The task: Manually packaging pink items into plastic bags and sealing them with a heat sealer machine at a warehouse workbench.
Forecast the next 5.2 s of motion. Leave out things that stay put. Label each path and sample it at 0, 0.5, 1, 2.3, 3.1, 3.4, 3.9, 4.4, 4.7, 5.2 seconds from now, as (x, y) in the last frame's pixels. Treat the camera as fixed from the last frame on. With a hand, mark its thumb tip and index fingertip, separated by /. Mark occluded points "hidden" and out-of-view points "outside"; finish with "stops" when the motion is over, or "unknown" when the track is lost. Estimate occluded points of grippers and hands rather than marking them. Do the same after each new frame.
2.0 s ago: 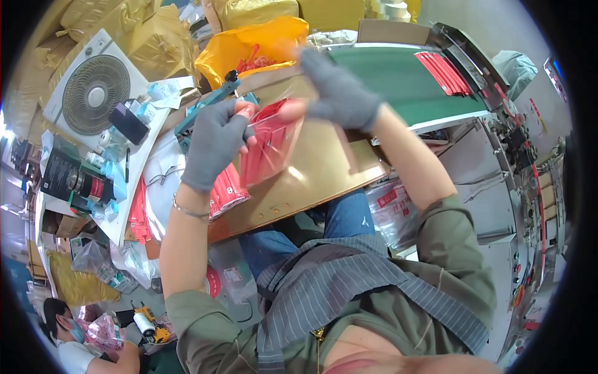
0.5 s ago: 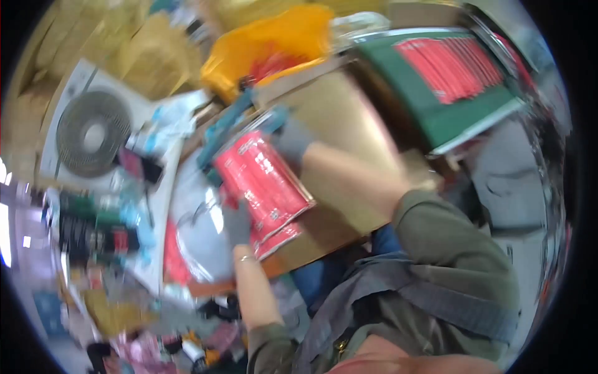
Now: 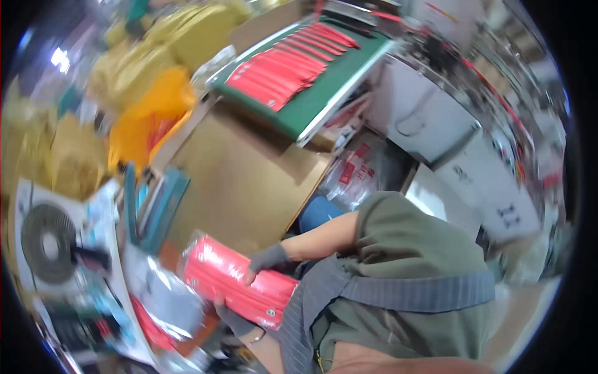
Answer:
bagged pack of pink chopstick sleeves: (238, 282) (283, 225) (290, 221) (161, 309) hidden hidden hidden hidden hidden hidden
bagged pack of pink chopstick sleeves: (234, 292) (282, 238) (285, 236) (163, 322) hidden hidden hidden hidden hidden hidden
large clear plastic bag: (256, 319) (256, 319) (270, 321) (272, 278) (251, 343) stops
few pink paper sleeves: hidden hidden hidden hidden (236, 75) (208, 106) (247, 217) (237, 243) (236, 260) (229, 264)
bare wooden chopsticks: hidden hidden hidden hidden hidden hidden hidden hidden (208, 214) (251, 295)
left hand: (215, 294)/(225, 265) (285, 311)/(293, 314) (282, 290)/(281, 294) (365, 321)/(333, 311) (266, 352)/(258, 357) (226, 331)/(215, 332) (253, 225)/(261, 221) (245, 268)/(262, 269) (243, 277)/(259, 278) (232, 296)/(250, 292)
right hand: (248, 284)/(230, 281) (287, 218)/(283, 210) (297, 221)/(294, 207) (203, 336)/(185, 326) (229, 113)/(234, 99) (233, 124)/(235, 123) (265, 173)/(258, 160) (233, 234)/(238, 237) (209, 220)/(214, 213) (227, 244)/(217, 239)

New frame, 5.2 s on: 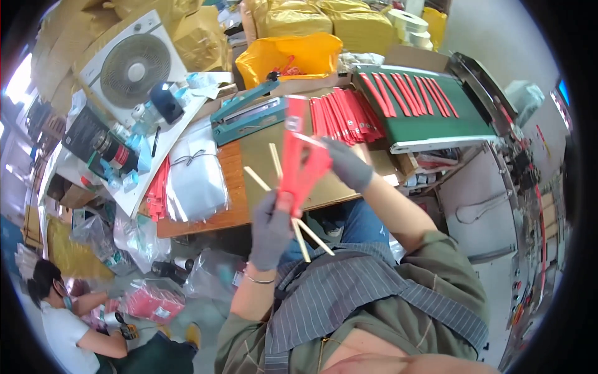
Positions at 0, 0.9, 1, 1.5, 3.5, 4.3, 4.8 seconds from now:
few pink paper sleeves: (299, 168) (342, 166) (348, 159) (359, 135) hidden hidden hidden
bare wooden chopsticks: (290, 208) (359, 117) (364, 116) (447, 102) hidden hidden hidden
left hand: (281, 192)/(293, 203) (327, 181)/(335, 199) (333, 175)/(341, 194) (355, 153)/(363, 167) (329, 97)/(331, 102) (176, 194)/(170, 192) (160, 196)/(150, 194)
right hand: (310, 154)/(303, 149) (355, 124)/(342, 125) (360, 125)/(352, 128) (459, 88)/(453, 91) (479, 189)/(483, 182) (401, 166)/(398, 160) (342, 118)/(349, 105)

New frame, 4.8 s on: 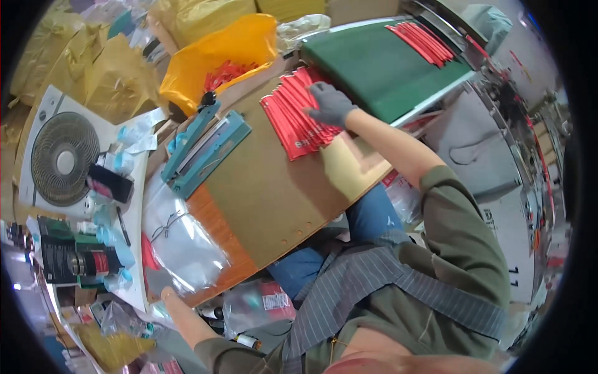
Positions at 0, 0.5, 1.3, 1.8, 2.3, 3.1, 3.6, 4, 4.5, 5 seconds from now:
bundle of pink chopstick sleeves: (299, 114) (312, 114) (257, 116) (304, 232) (316, 261) (341, 250) (325, 232) (278, 213) (260, 163) (271, 164)
pair of pink chopstick sleeves: (149, 254) (179, 235) hidden hidden hidden hidden hidden hidden hidden hidden
small clear plastic bag: hidden hidden hidden hidden (188, 253) (270, 215) (308, 227) (275, 206) (267, 171) (274, 163)
left hand: (157, 264)/(147, 267) (190, 252)/(193, 254) (287, 151)/(260, 131) (292, 231)/(291, 200) (193, 262)/(198, 266) (305, 221)/(301, 222) (338, 244)/(327, 257) (237, 155)/(234, 150) (198, 169)/(206, 176) (211, 158)/(215, 152)
right hand: (311, 111)/(313, 92) (317, 93)/(333, 81) (283, 140)/(265, 105) (261, 207)/(240, 167) (266, 232)/(255, 231) (287, 204)/(263, 196) (332, 216)/(337, 213) (255, 174)/(253, 171) (269, 118)/(276, 117) (293, 110)/(292, 108)

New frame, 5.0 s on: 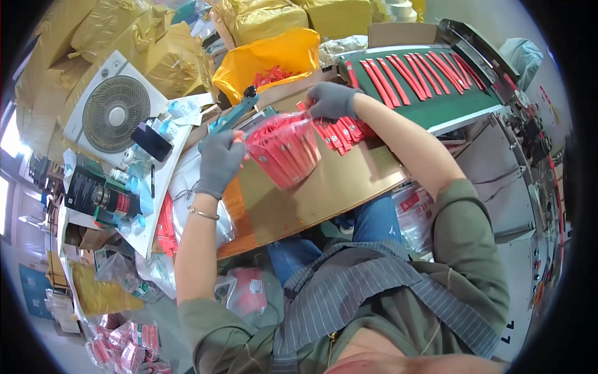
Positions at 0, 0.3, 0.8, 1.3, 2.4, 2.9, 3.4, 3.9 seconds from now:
teal heat sealer: (234, 117) (234, 117) (239, 127) (236, 138) (242, 135) stops
bundle of pink chopstick sleeves: (282, 150) (262, 150) (267, 172) (250, 163) (258, 177) stops
small clear plastic bag: (282, 147) (262, 147) (264, 165) (251, 162) (257, 177) stops
bundle of pink chopstick sleeves: (341, 131) (341, 131) (341, 131) (341, 131) (341, 131) (341, 131) (341, 131) (329, 103)
small clear plastic bag: hidden hidden hidden hidden (211, 222) (299, 215) (242, 166) (294, 146)
left hand: (238, 135)/(243, 133) (247, 132)/(254, 130) (265, 168)/(264, 164) (246, 172)/(246, 169) (207, 212)/(213, 216) (265, 209)/(281, 198) (253, 161)/(248, 156) (324, 114)/(303, 119)
right hand: (311, 114)/(312, 113) (274, 144)/(278, 124) (255, 85)/(265, 80) (257, 107)/(261, 106) (339, 196)/(338, 188) (312, 189)/(320, 184) (404, 66)/(417, 68) (333, 99)/(351, 105)

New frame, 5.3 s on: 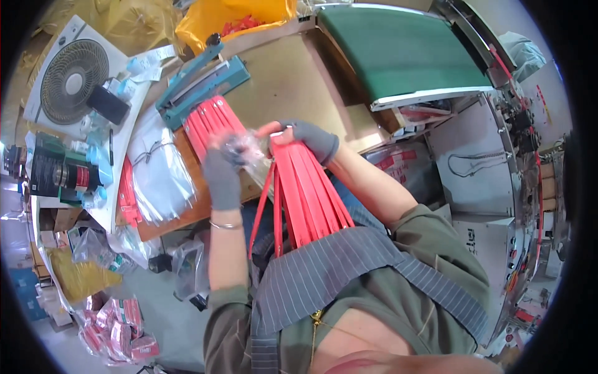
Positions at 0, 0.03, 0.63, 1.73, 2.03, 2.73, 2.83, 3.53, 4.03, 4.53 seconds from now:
bundle of pink chopstick sleeves: (306, 194) (306, 194) (312, 191) (298, 195) (301, 199) (310, 197) (304, 195) (282, 101) (279, 98) (228, 145)
small clear plastic bag: (245, 154) (242, 146) (254, 154) (267, 168) (272, 169) (275, 164) (277, 165) (283, 104) (278, 91) (223, 137)
left hand: (236, 135)/(248, 128) (238, 127)/(249, 122) (281, 176)/(283, 173) (303, 209)/(295, 210) (304, 203)/(300, 200) (304, 182)/(294, 190) (314, 188)/(301, 193) (233, 95)/(228, 107) (233, 88)/(240, 88) (221, 132)/(216, 115)
right hand: (275, 138)/(257, 138) (274, 137)/(256, 138) (298, 126)/(297, 100) (313, 204)/(308, 168) (304, 197)/(311, 180) (330, 202)/(342, 206) (313, 178)/(324, 185) (321, 62)/(318, 59) (318, 56)/(322, 47) (217, 83)/(227, 79)

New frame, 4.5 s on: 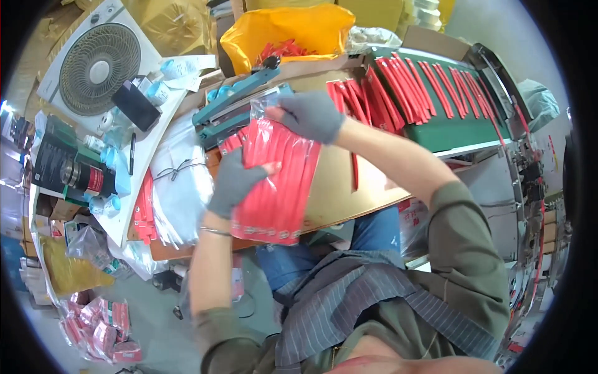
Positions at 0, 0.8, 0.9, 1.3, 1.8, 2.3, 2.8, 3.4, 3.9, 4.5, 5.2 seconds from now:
large clear plastic bag: (234, 279) (234, 279) (234, 279) (234, 279) (205, 293) (230, 289) (218, 286) (214, 274) stops
bundle of pink chopstick sleeves: (232, 145) (232, 145) (232, 145) (254, 183) (177, 298) (224, 299) (213, 286) (226, 274) (226, 274) hidden hidden
small clear plastic bag: (232, 145) (232, 145) (232, 145) (248, 188) (160, 316) (214, 304) (205, 291) hidden hidden hidden hidden
bundle of pink chopstick sleeves: (276, 180) (263, 160) (263, 160) (268, 152) (196, 267) (233, 290) (223, 285) (226, 274) (226, 274) hidden hidden
small clear plastic bag: (276, 173) (260, 155) (260, 156) (262, 157) (185, 278) (228, 292) (219, 288) hidden hidden hidden hidden
bundle of pink chopstick sleeves: (366, 103) (366, 103) (366, 103) (366, 103) (366, 103) (366, 103) (366, 103) (366, 103) (366, 103) (366, 103) (351, 117)
pair of pink chopstick sleeves: hidden hidden hidden hidden hidden hidden hidden (366, 160) (364, 185) (302, 117) hidden
left hand: (277, 168)/(270, 146) (253, 167)/(225, 165) (253, 169)/(224, 167) (249, 167)/(235, 170) (182, 305)/(169, 320) (209, 323)/(223, 324) (202, 327)/(213, 325) (178, 292)/(183, 295) (334, 221)/(333, 220) (310, 128)/(294, 120) (333, 111)/(313, 113)
right hand: (276, 112)/(285, 109) (272, 74)/(280, 74) (272, 74)/(279, 74) (277, 157)/(281, 150) (201, 286)/(185, 251) (226, 286)/(221, 277) (218, 283)/(207, 283) (355, 179)/(380, 153) (367, 207)/(368, 206) (442, 136)/(444, 124) (345, 102)/(366, 86)

